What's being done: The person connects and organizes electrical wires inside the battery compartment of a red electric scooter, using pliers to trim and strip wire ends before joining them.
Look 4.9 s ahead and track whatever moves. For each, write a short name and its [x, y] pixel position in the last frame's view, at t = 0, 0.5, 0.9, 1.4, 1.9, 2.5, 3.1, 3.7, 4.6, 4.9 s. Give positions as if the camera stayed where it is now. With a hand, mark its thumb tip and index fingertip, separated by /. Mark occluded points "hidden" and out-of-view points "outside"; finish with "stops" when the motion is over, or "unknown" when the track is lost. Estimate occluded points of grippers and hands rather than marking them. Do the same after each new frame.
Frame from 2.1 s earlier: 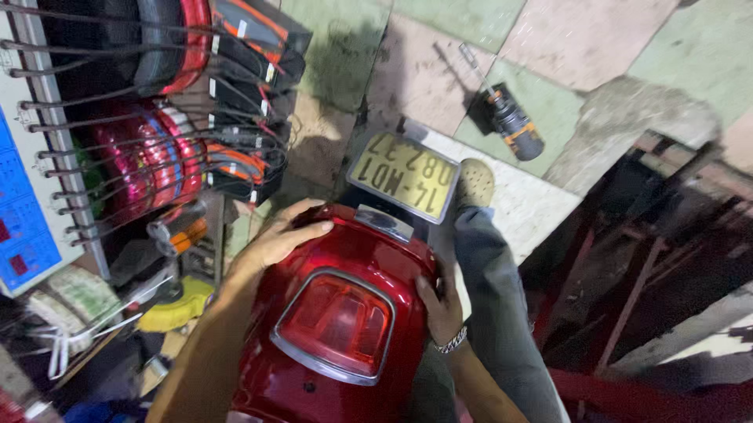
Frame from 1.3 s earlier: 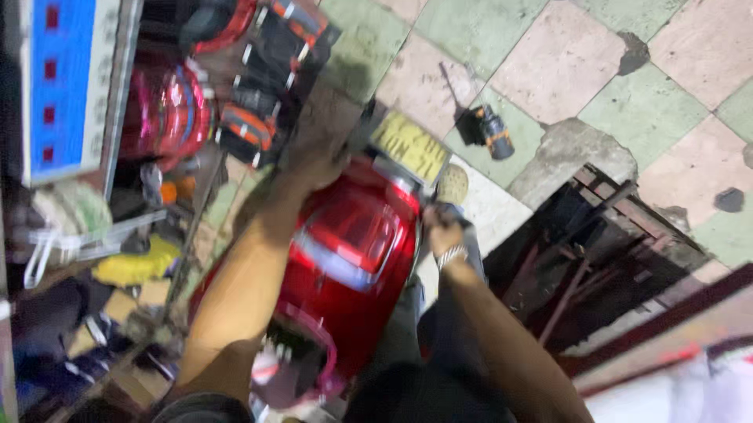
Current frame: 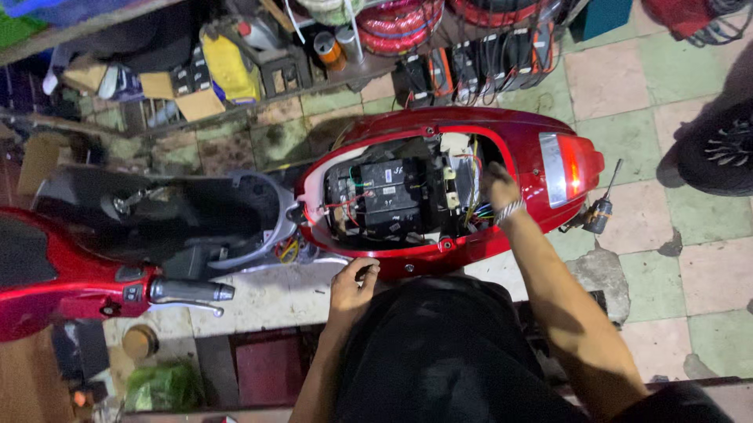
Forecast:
red scooter handlebar with display: [29, 264] [29, 264] [29, 264] [29, 264] [29, 264] [29, 264] [49, 217] [95, 196] outside [7, 184]
left hand: [375, 267]/[375, 262] [382, 269]/[381, 262] [383, 285]/[380, 278] [382, 295]/[378, 287] [378, 295]/[373, 285] [351, 293]/[346, 284] [216, 289]/[194, 290] [193, 322]/[177, 324] [139, 320]/[104, 321] [158, 310]/[127, 303]
right hand: [485, 173]/[484, 163] [465, 160]/[465, 136] [442, 133]/[450, 111] [455, 144]/[445, 134] [457, 155]/[447, 133] [448, 143]/[435, 123] [232, 232]/[229, 223] [197, 172]/[198, 164] [148, 256]/[128, 304] [183, 240]/[163, 283]

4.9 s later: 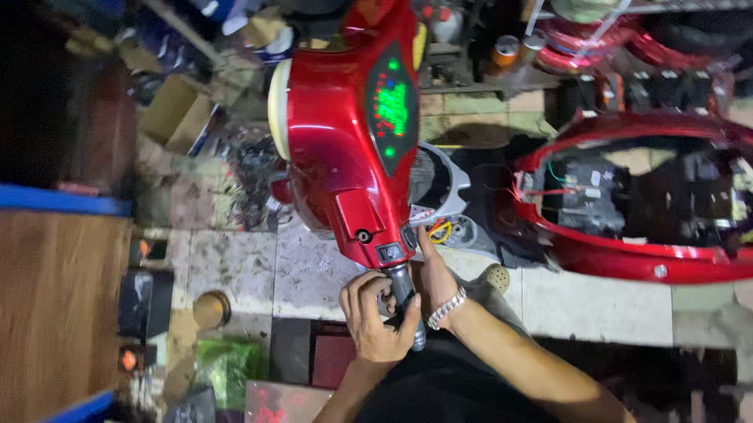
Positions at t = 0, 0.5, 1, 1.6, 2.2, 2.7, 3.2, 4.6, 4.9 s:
red scooter handlebar with display: [391, 108] [425, 70] [433, 74] [432, 82] [436, 84] [435, 94] [374, 138] [387, 137] [386, 140]
left hand: [417, 298]/[386, 279] [461, 296]/[457, 287] [453, 295]/[451, 288] [450, 298]/[449, 290] [450, 298]/[449, 291] [422, 290]/[418, 279] [454, 118]/[441, 74] [436, 37]/[413, 3] [479, 44]/outside
right hand: [426, 227]/[384, 267] [446, 215]/[407, 241] [444, 218]/[404, 245] [442, 210]/[400, 231] [443, 219]/[403, 245] [452, 231]/[407, 244] [422, 251]/[408, 276] [401, 205]/[420, 183] [361, 282]/[374, 264]

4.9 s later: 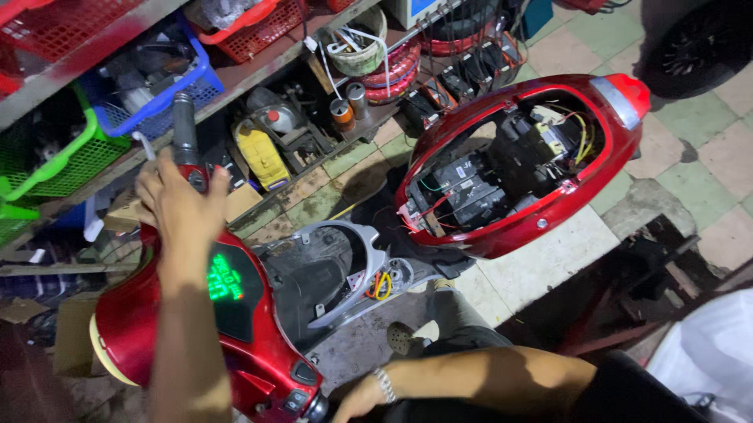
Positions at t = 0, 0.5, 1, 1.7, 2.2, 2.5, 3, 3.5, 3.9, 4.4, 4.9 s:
red scooter handlebar with display: [226, 286] [221, 261] [258, 317] [231, 342] [237, 343] stops
red electrical wire: hidden hidden hidden hidden hidden hidden [438, 233] [443, 220] [440, 224] [432, 227] [407, 268]
left hand: [226, 172]/[163, 149] [344, 324]/[336, 310] [236, 228]/[176, 208] [224, 238]/[167, 226] [221, 241]/[166, 231] [309, 194]/[268, 188] [457, 247]/[452, 244] [470, 228]/[466, 231] [462, 233]/[458, 235] [450, 242]/[443, 244] [445, 239]/[438, 239]
right hand: [310, 402]/[320, 367] [326, 416]/[317, 392] outside [416, 369]/[415, 365] [416, 355]/[415, 352] [429, 327]/[423, 315] [527, 231]/[515, 211] [545, 229]/[524, 200] [541, 251]/[532, 230] [537, 263]/[524, 234] [532, 250]/[522, 229]

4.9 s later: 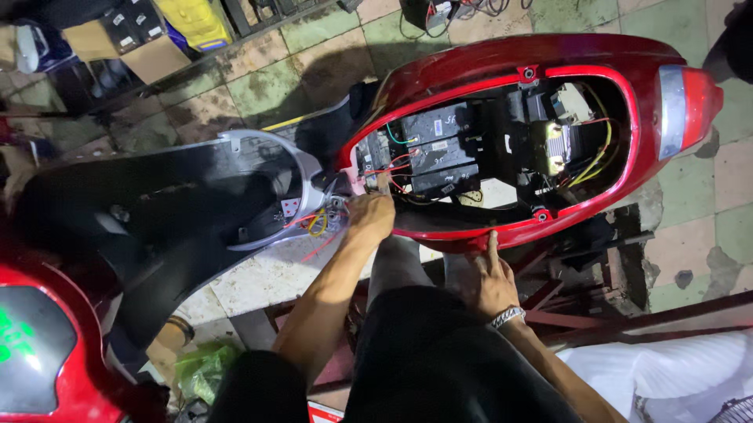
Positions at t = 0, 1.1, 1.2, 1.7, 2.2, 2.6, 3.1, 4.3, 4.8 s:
red electrical wire: [329, 229] [368, 198] [367, 197] [343, 211] [344, 235] [365, 282] [391, 301] [328, 189] [343, 222]
red electrical wire: hidden [390, 200] [390, 199] [461, 181] [464, 189] [455, 189] [477, 175] [476, 170] [481, 145]
left hand: [388, 213]/[382, 208] [386, 219]/[390, 213] [382, 215]/[387, 210] [338, 196]/[342, 191] [335, 223]/[340, 222] [343, 278]/[351, 274] [374, 296]/[375, 291] [320, 168]/[324, 161] [306, 207]/[322, 212]
right hand: [462, 282]/[469, 252] [393, 223]/[389, 224] [399, 223]/[392, 224] [449, 200]/[447, 206] [456, 210]/[461, 214] [462, 221]/[472, 223] [482, 217]/[489, 215] [467, 193]/[465, 187] [501, 145]/[498, 144]

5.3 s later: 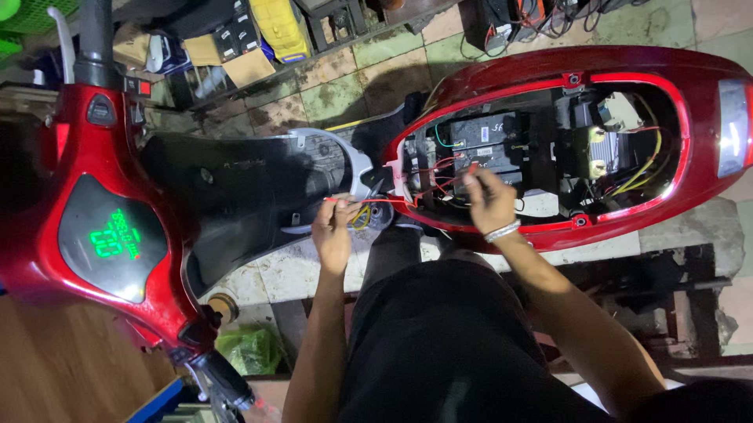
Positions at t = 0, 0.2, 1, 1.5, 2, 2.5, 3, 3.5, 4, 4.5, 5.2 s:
yellow-handled scissors: [362, 215] [362, 215] [362, 215] [362, 215] [362, 215] [356, 223] [362, 253] [409, 278] [483, 252] [462, 235] [481, 245]
red electrical wire: [356, 202] [351, 186] [323, 176] [342, 208] [376, 212] [369, 168] [369, 168] [369, 168] [383, 173] [395, 183] [389, 140]
red electrical wire: [464, 174] [415, 188] [503, 195] [464, 159] stops
left hand: [340, 205]/[346, 200] [346, 187]/[352, 181] [323, 167]/[330, 164] [334, 189]/[339, 191] [364, 207]/[365, 217] [348, 223]/[341, 215] [366, 272]/[365, 275] [361, 178]/[365, 185] [377, 186]/[385, 182] [390, 184]/[401, 181] [375, 147]/[378, 145]
right hand: [467, 178]/[468, 179] [407, 194]/[408, 187] [495, 187]/[499, 182] [411, 238]/[405, 226] [401, 276]/[402, 260] [394, 274]/[392, 269] [379, 267]/[377, 255] [401, 280]/[399, 272] [488, 275]/[504, 234] [437, 240]/[459, 226] [468, 221]/[475, 223]

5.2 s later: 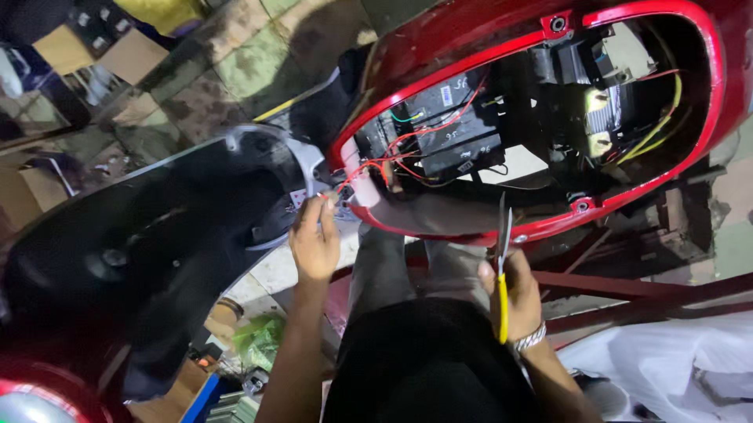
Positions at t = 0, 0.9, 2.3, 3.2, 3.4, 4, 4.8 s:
yellow-handled scissors: [502, 273] [417, 280] [431, 233] [435, 284] [434, 284] [436, 286] [441, 280]
red electrical wire: [345, 183] [380, 169] [390, 218] [388, 259] [390, 261] [393, 263] [414, 257]
left hand: [327, 203]/[331, 196] [363, 206]/[372, 208] [399, 236]/[402, 222] [401, 268]/[406, 265] [401, 270]/[406, 268] [406, 273]/[408, 267] [436, 279]/[409, 275]
right hand: [481, 267]/[491, 262] [390, 274]/[401, 257] [408, 250]/[416, 230] [423, 306]/[443, 278] [428, 302]/[442, 279] stops

